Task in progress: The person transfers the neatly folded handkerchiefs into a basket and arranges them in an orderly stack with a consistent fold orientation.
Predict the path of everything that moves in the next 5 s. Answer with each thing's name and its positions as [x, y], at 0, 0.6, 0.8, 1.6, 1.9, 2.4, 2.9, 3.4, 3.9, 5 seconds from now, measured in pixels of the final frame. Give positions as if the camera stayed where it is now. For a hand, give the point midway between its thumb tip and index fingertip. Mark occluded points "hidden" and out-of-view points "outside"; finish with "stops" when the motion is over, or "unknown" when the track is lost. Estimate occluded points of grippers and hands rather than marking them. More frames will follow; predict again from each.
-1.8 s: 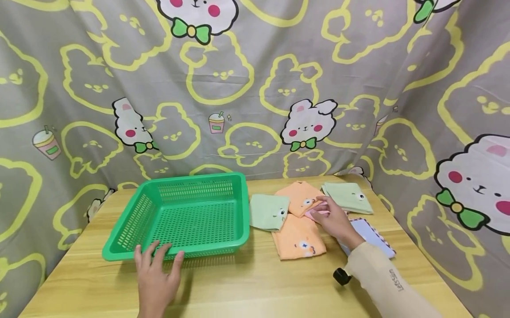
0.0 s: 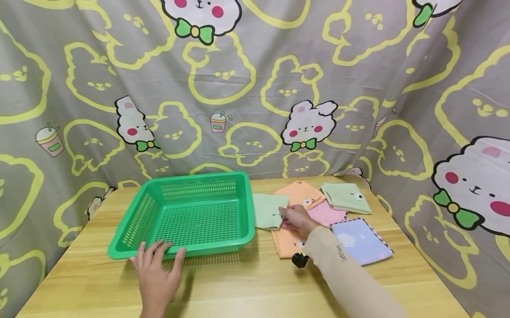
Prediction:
light green folded handkerchief: [269, 211] [269, 211] [269, 210] [272, 206] [272, 205] [273, 203] [274, 201] [276, 196] [277, 194] [276, 177]
right hand: [280, 212] [278, 211] [279, 210] [284, 203] [284, 200] [284, 198] [286, 196] [286, 191] [287, 188] [285, 172]

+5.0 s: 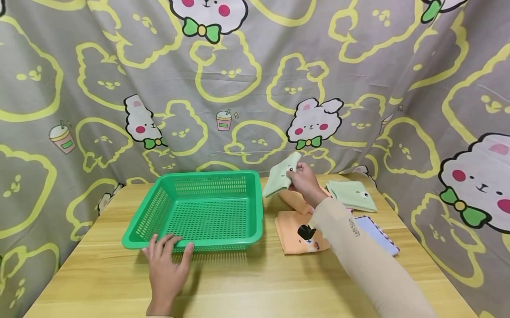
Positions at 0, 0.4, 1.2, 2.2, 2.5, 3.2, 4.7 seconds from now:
light green folded handkerchief: [281, 175] [281, 172] [280, 164] [276, 157] [274, 156] [265, 160] [245, 179]
right hand: [290, 170] [289, 166] [289, 157] [287, 151] [284, 149] [274, 152] [254, 171]

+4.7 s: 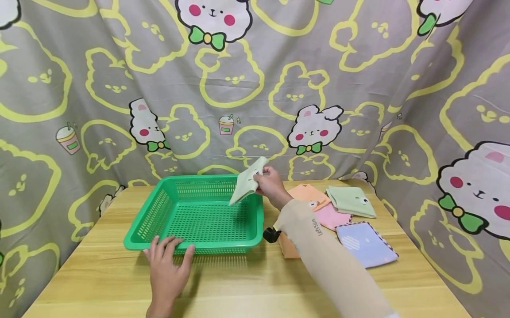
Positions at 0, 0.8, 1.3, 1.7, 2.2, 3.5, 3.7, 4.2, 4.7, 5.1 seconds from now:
light green folded handkerchief: [247, 182] [240, 187] [237, 192] [234, 197] [232, 199] [219, 204] [221, 208] [218, 213] [219, 215] [219, 217]
right hand: [255, 174] [248, 179] [244, 182] [241, 187] [238, 187] [225, 197] [225, 199] [224, 207] [231, 202] [233, 202]

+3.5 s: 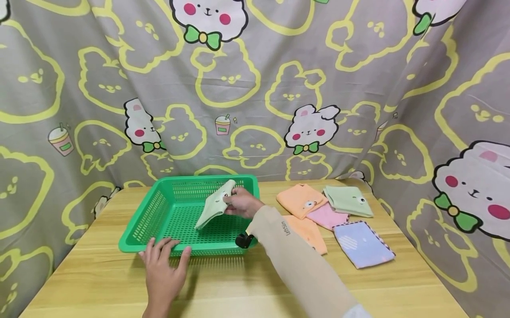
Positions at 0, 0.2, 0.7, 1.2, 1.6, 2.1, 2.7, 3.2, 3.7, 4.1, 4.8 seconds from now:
light green folded handkerchief: [215, 205] [218, 209] [214, 214] [215, 216] [216, 219] [216, 220] [221, 221] stops
right hand: [222, 198] [221, 200] [221, 207] [228, 203] [230, 203] [231, 201] [232, 202] [228, 200] [240, 188] [258, 183] [297, 181]

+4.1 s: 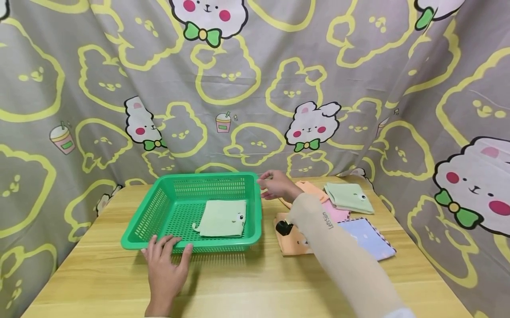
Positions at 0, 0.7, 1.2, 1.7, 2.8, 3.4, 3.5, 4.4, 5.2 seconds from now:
light green folded handkerchief: [349, 197] [349, 197] [349, 197] [349, 197] [349, 197] [341, 197] [341, 196] [334, 195] [339, 194]
right hand: [259, 181] [297, 179] [320, 181] [340, 184] unknown

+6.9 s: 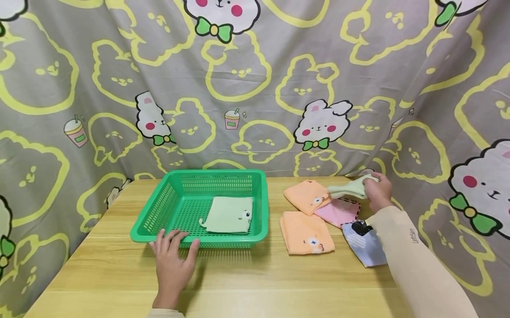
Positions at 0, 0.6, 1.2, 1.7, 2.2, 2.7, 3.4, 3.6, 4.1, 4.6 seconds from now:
light green folded handkerchief: [352, 187] [349, 185] [346, 183] [340, 183] [334, 182] [330, 180] [325, 179] [323, 178] [321, 177] [318, 175]
right hand: [372, 177] [368, 174] [364, 171] [358, 170] [351, 169] [346, 167] [342, 166] [341, 165] [337, 164] [333, 162]

